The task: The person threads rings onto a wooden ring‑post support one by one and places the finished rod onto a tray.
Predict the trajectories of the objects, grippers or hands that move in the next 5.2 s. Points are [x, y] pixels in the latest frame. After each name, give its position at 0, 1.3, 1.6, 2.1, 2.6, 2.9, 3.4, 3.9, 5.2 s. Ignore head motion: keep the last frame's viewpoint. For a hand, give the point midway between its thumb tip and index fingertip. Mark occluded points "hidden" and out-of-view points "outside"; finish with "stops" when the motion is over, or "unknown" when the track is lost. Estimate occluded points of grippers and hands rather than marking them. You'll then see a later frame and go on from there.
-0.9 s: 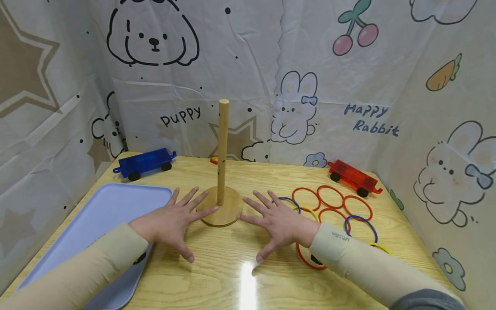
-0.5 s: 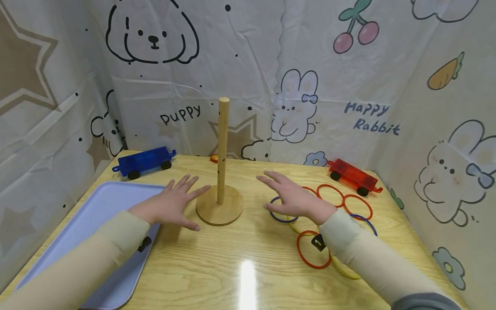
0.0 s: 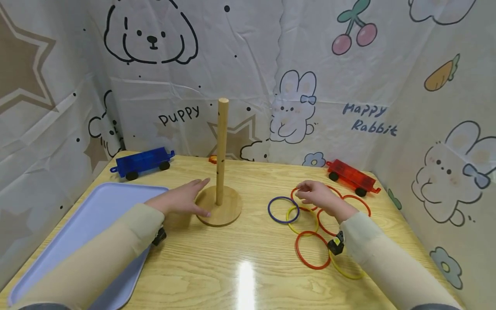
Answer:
blue plastic ring: [284, 210] [282, 210] [284, 206] [272, 173] [229, 114] [221, 135] [226, 198] [217, 204] [217, 204]
left hand: [211, 195] [209, 204] stops
right hand: [294, 190] [294, 211] [296, 207] [286, 178] [252, 125] [242, 140] [238, 192] [238, 194] [315, 226]

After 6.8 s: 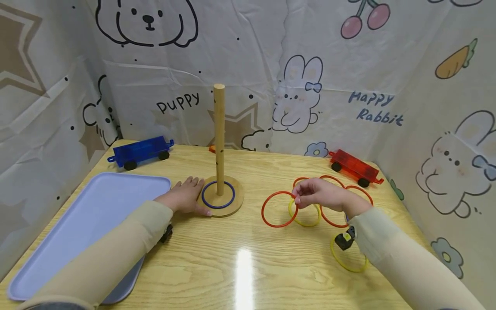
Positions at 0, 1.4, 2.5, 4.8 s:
red plastic ring: [280, 209] [222, 147] [219, 197] [219, 197]
right hand: [293, 200] [238, 143] [256, 179] unknown

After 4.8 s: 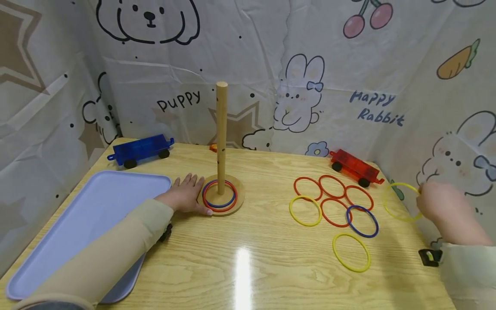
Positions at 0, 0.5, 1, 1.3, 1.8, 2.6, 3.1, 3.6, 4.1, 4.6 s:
yellow plastic ring: hidden [316, 125] [247, 94] [226, 117] [222, 175] [222, 192] [227, 195] stops
yellow plastic ring: [352, 252] [352, 252] [352, 252] [352, 252] [352, 252] [352, 252] [352, 252] [352, 252] [349, 253] [325, 207]

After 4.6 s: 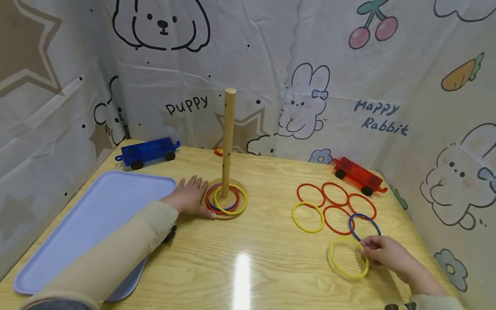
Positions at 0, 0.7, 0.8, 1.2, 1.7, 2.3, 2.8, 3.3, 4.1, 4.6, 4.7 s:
yellow plastic ring: [328, 214] [280, 121] [267, 104] [228, 135] [232, 188] [234, 196] stops
blue plastic ring: [365, 229] [365, 229] [365, 229] [365, 229] [365, 229] [365, 229] [365, 229] [355, 209] [338, 178] [271, 116] [258, 105]

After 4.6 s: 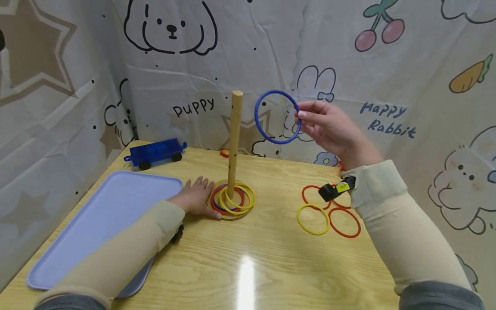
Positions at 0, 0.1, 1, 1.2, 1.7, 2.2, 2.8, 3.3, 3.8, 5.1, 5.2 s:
blue plastic ring: [277, 117] [265, 107] [237, 185] [239, 193] [240, 197] stops
yellow plastic ring: [313, 219] [313, 219] [313, 219] [313, 219] [313, 219] [313, 219] [315, 216] [317, 206] [295, 157] [236, 181] [236, 189]
right hand: [294, 114] [284, 107] [252, 177] [252, 185] [284, 187] [330, 206] [326, 216] [326, 200] [307, 154] [251, 176] [251, 182]

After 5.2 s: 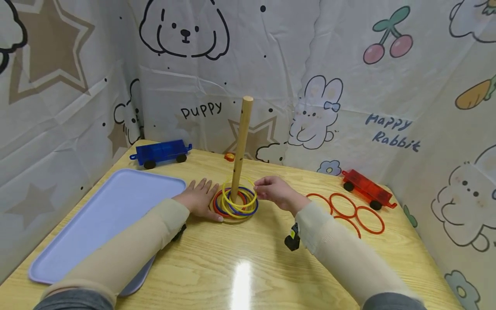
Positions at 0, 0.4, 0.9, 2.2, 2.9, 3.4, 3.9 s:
yellow plastic ring: [239, 193] [237, 199] [231, 202] stops
red plastic ring: [345, 232] [345, 232] [345, 232] [343, 232] [310, 146] [263, 105] [239, 150]
right hand: [254, 187] [253, 194] [303, 190] [351, 225] [320, 145] [280, 110] [255, 147]

